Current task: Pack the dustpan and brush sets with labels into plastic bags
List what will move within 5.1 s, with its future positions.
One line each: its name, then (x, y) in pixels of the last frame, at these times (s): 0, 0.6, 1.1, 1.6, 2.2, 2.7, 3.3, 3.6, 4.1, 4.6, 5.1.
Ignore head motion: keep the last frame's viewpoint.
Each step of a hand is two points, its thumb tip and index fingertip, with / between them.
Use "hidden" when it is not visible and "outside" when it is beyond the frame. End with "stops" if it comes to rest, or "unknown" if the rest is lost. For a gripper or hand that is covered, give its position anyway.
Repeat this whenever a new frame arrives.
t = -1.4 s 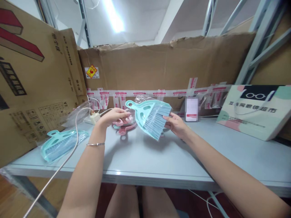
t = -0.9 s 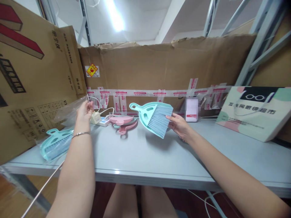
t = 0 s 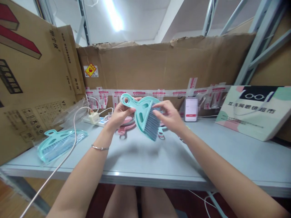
teal dustpan: (145, 113) (122, 100) (123, 117) (126, 118) (126, 119) (120, 110) (131, 140) (141, 116) (145, 114) (143, 113) (145, 115)
teal hand brush: (145, 117) (165, 92) (153, 122) (155, 122) (159, 121) (159, 121) (159, 121) (162, 121) (166, 122) (165, 113) (149, 120)
left hand: (136, 108)/(137, 99) (120, 95)/(114, 92) (125, 118)/(122, 118) (125, 112)/(122, 115) (131, 119)/(123, 121) (117, 105)/(115, 106) (121, 100)/(119, 111) (133, 108)/(132, 104) (136, 113)/(136, 111) (134, 113)/(134, 111) (137, 118)/(139, 113)
right hand: (154, 112)/(154, 106) (160, 96)/(160, 94) (160, 124)/(154, 126) (164, 121)/(156, 119) (150, 125)/(143, 126) (146, 127)/(139, 129) (139, 129)/(137, 128) (148, 115)/(149, 116) (166, 122)/(162, 119) (167, 115)/(167, 116) (154, 110)/(157, 113)

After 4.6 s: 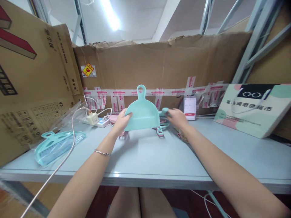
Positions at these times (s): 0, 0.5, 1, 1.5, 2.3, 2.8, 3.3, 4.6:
teal dustpan: (142, 113) (144, 115) (144, 124) (144, 127) (147, 131) (144, 130) (145, 131) (141, 122)
teal hand brush: (164, 113) (148, 120) (146, 126) (145, 129) (147, 132) (144, 131) (145, 132) (140, 123)
green and yellow paper label: (189, 135) (189, 135) (189, 135) (189, 135) (189, 135) (189, 135) hidden (138, 134)
left hand: (133, 113)/(133, 111) (136, 119)/(138, 114) (133, 114)/(138, 116) (140, 123)/(141, 120) (140, 123)/(142, 124) (138, 122)/(139, 123) (138, 123)/(139, 123) (134, 116)/(135, 118)
right hand: (166, 115)/(166, 115) (152, 110)/(155, 113) (150, 116)/(151, 117) (147, 119)/(146, 119) (146, 118)/(152, 124) (173, 115)/(175, 116) unknown

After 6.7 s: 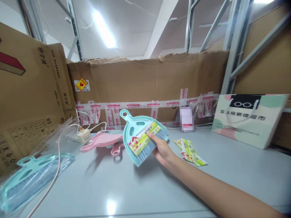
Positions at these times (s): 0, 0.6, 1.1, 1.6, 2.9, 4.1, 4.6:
teal dustpan: (144, 137) (143, 138) (146, 135) (151, 129) (159, 125) (147, 141) (146, 149)
teal hand brush: (143, 138) (142, 138) (145, 136) (150, 129) (158, 126) (148, 142) (146, 150)
clear plastic bag: (55, 138) (55, 138) (55, 137) (75, 103) (117, 135) (124, 121) (114, 130)
green and yellow paper label: (144, 137) (144, 139) (147, 137) (153, 131) (161, 126) (152, 141) (149, 150)
right hand: (146, 132)/(147, 129) (146, 134)/(145, 129) (148, 132)/(149, 128) (154, 127)/(155, 122) (161, 123)/(160, 120) (152, 136)/(149, 134) (150, 143)/(149, 138)

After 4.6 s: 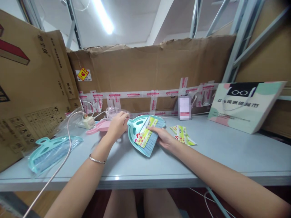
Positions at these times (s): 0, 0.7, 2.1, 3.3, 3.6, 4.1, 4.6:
teal dustpan: (145, 133) (147, 130) (150, 123) (142, 124) (143, 127) (144, 125) (140, 120)
teal hand brush: (144, 133) (146, 131) (149, 124) (142, 125) (143, 127) (144, 125) (140, 121)
clear plastic bag: (116, 116) (133, 115) (135, 109) (135, 113) (138, 116) (142, 115) (136, 114)
green and yellow paper label: (146, 132) (149, 129) (152, 124) (144, 127) (144, 130) (145, 128) (139, 124)
left hand: (127, 119)/(130, 120) (124, 122)/(127, 124) (134, 120)/(139, 122) (136, 131)/(136, 127) (137, 132)/(136, 128) (135, 127)/(134, 124) (133, 129)/(129, 122)
right hand: (148, 127)/(147, 124) (151, 126)/(150, 123) (154, 122)/(155, 118) (154, 122)/(153, 121) (152, 125)/(151, 124) (152, 127)/(152, 123) (149, 131)/(147, 121)

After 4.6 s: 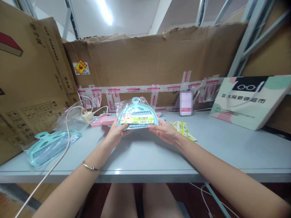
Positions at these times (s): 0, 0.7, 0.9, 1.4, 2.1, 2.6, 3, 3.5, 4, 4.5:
teal dustpan: (138, 116) (139, 121) (139, 120) (137, 120) (144, 128) (146, 131) stops
teal hand brush: (138, 116) (139, 121) (140, 120) (137, 120) (144, 129) (146, 132) stops
clear plastic bag: (134, 108) (135, 115) (136, 114) (134, 113) (141, 119) stops
green and yellow paper label: (138, 120) (139, 133) (141, 136) (148, 155) (167, 148) (149, 131) (156, 118) (150, 146) (150, 138) (158, 120)
left hand: (132, 124)/(127, 117) (133, 126)/(132, 122) (135, 127)/(135, 123) (132, 127)/(130, 122) (137, 132)/(135, 129) (136, 131)/(135, 131) (132, 121)/(136, 128) (131, 119)/(138, 130) (139, 128)/(139, 131) (136, 124)/(138, 129)
right hand: (148, 126)/(146, 117) (146, 127)/(146, 124) (148, 126)/(149, 122) (150, 137)/(155, 128) (174, 137)/(169, 135) (157, 124)/(158, 124) (158, 109)/(157, 103) (158, 133)/(154, 136) (160, 132)/(151, 130) (156, 121)/(157, 127)

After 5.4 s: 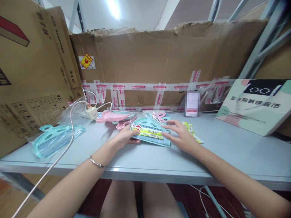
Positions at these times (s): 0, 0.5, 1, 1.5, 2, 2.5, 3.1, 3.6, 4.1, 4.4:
teal dustpan: (150, 130) (147, 123) (149, 126) (145, 123) (142, 120) (143, 120) (141, 129) (146, 127) stops
teal hand brush: (149, 129) (147, 124) (148, 126) (144, 123) (142, 121) (143, 121) (140, 130) (145, 128) stops
clear plastic bag: (148, 118) (142, 107) (145, 110) (142, 112) (137, 109) (139, 109) (139, 109) (142, 111) (142, 113) (141, 114)
green and yellow paper label: (147, 133) (142, 128) (141, 130) (138, 128) (139, 131) (140, 128) (140, 138) (146, 132) (147, 132) (150, 132)
left hand: (144, 132)/(140, 128) (136, 129)/(133, 123) (135, 131)/(134, 126) (129, 129)/(130, 125) (134, 131)/(132, 128) (134, 128)/(132, 125) (128, 119)/(131, 119) (128, 120)/(132, 123) (129, 122)/(130, 127) (132, 126)/(131, 131)
right hand: (162, 134)/(161, 128) (158, 130)/(155, 126) (166, 122)/(164, 127) (166, 121)/(161, 123) (160, 127)/(159, 127) (148, 129)/(151, 127) (146, 134)/(147, 130) (152, 130)/(156, 126) (153, 131)/(157, 128) (154, 130)/(160, 129)

